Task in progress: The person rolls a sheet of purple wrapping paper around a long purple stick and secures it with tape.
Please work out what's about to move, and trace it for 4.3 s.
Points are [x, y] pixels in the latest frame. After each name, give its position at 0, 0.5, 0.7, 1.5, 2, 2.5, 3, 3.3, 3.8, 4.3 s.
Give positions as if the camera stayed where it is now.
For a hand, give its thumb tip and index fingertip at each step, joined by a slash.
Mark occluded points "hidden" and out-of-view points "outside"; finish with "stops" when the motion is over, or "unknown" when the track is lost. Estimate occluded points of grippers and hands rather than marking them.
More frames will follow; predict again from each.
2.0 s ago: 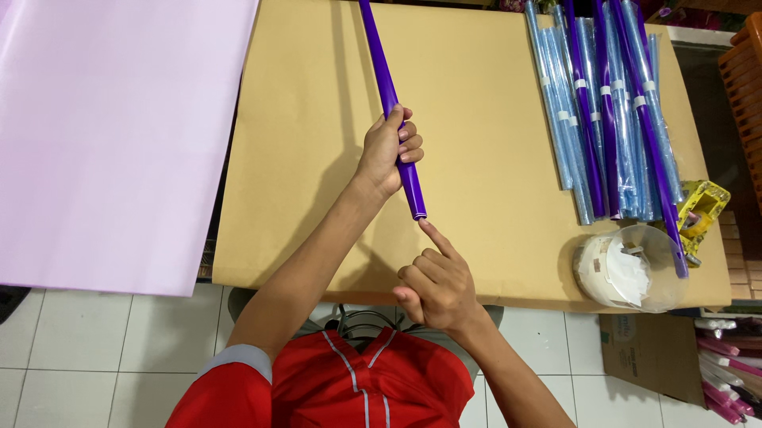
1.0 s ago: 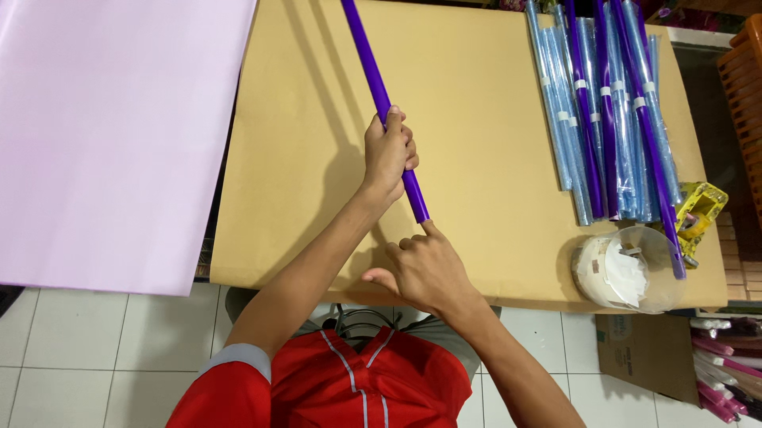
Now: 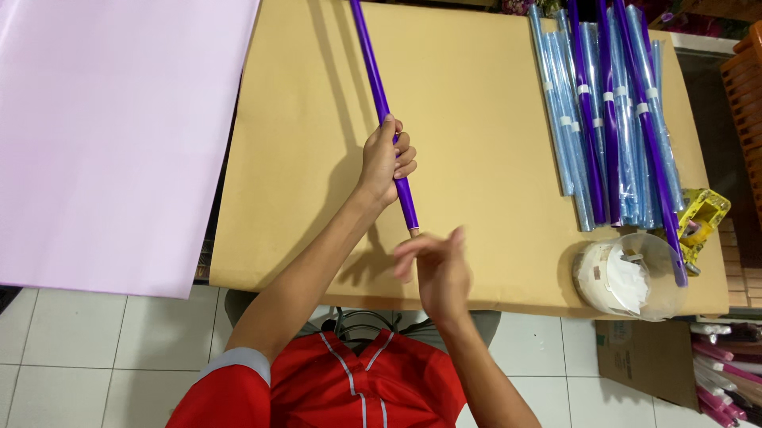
left hand: [391, 117]/[399, 130] [398, 127]/[404, 135] [390, 124]/[396, 138] [394, 125]/[399, 139] [397, 132]/[401, 139] [387, 128]/[397, 139] [383, 137]/[396, 143] [387, 132]/[401, 139] [382, 135]/[396, 142] [383, 127]/[398, 134]
right hand: [451, 238]/[380, 257] [353, 276]/[386, 273] [393, 256]/[368, 261] [435, 235]/[376, 257] [346, 277]/[376, 274] [468, 222]/[406, 249] [393, 249]/[358, 264] [471, 223]/[428, 236] [392, 250]/[361, 263] [438, 247]/[383, 255]

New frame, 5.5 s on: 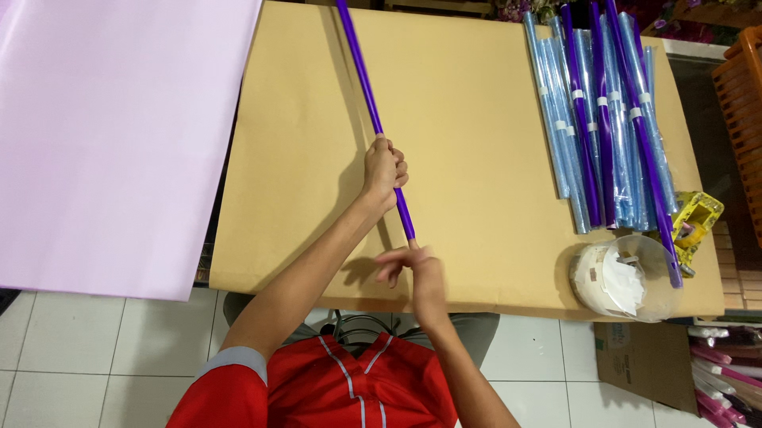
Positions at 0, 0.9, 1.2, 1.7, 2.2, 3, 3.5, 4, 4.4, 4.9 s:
rolled purple wrapping paper tube: [368, 94] [374, 94] [380, 92] [364, 87] [410, 106] [409, 111] [457, 127] [402, 125] [351, 78] [362, 86]
left hand: [379, 137]/[389, 144] [384, 134]/[394, 144] [387, 132]/[398, 144] [374, 126]/[387, 136] [417, 149]/[424, 170] [383, 118]/[368, 65] [360, 167]/[359, 183] [387, 153]/[393, 170] [356, 106]/[374, 117] [363, 107]/[385, 115]
right hand: [399, 254]/[371, 261] [466, 231]/[420, 241] [382, 264]/[380, 279] [455, 230]/[405, 245] [406, 106]/[403, 106] [449, 126]/[460, 145] [467, 125]/[460, 123] [456, 129]/[464, 102] [481, 239]/[431, 279] [461, 258]/[447, 219]

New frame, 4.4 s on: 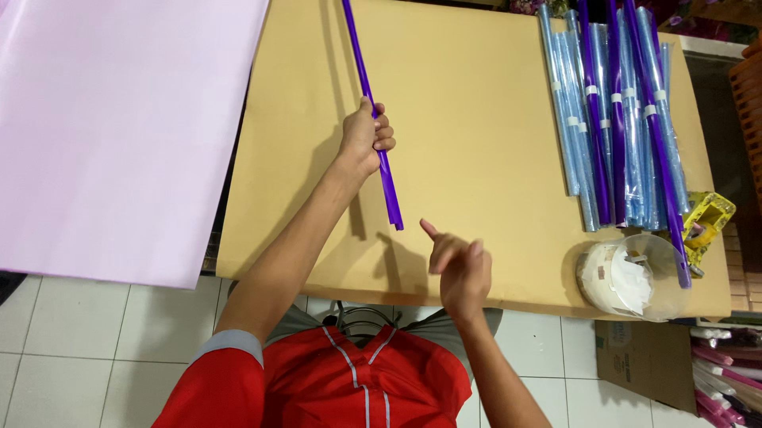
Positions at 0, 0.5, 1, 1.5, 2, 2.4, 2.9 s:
rolled purple wrapping paper tube: [361, 69] [371, 78] [370, 73] [384, 85] [389, 93] [370, 105] [394, 116]
left hand: [365, 98]/[383, 109] [372, 99]/[395, 108] [375, 102]/[398, 110] [385, 109]/[406, 121] [382, 97]/[403, 108] [355, 84]/[375, 93] [379, 104]/[398, 109]
right hand: [489, 235]/[437, 274] [469, 253]/[455, 214] [511, 219]/[476, 186] [449, 182]/[437, 172] [429, 199]/[418, 194] [438, 209]/[422, 209] [424, 159]/[421, 146]

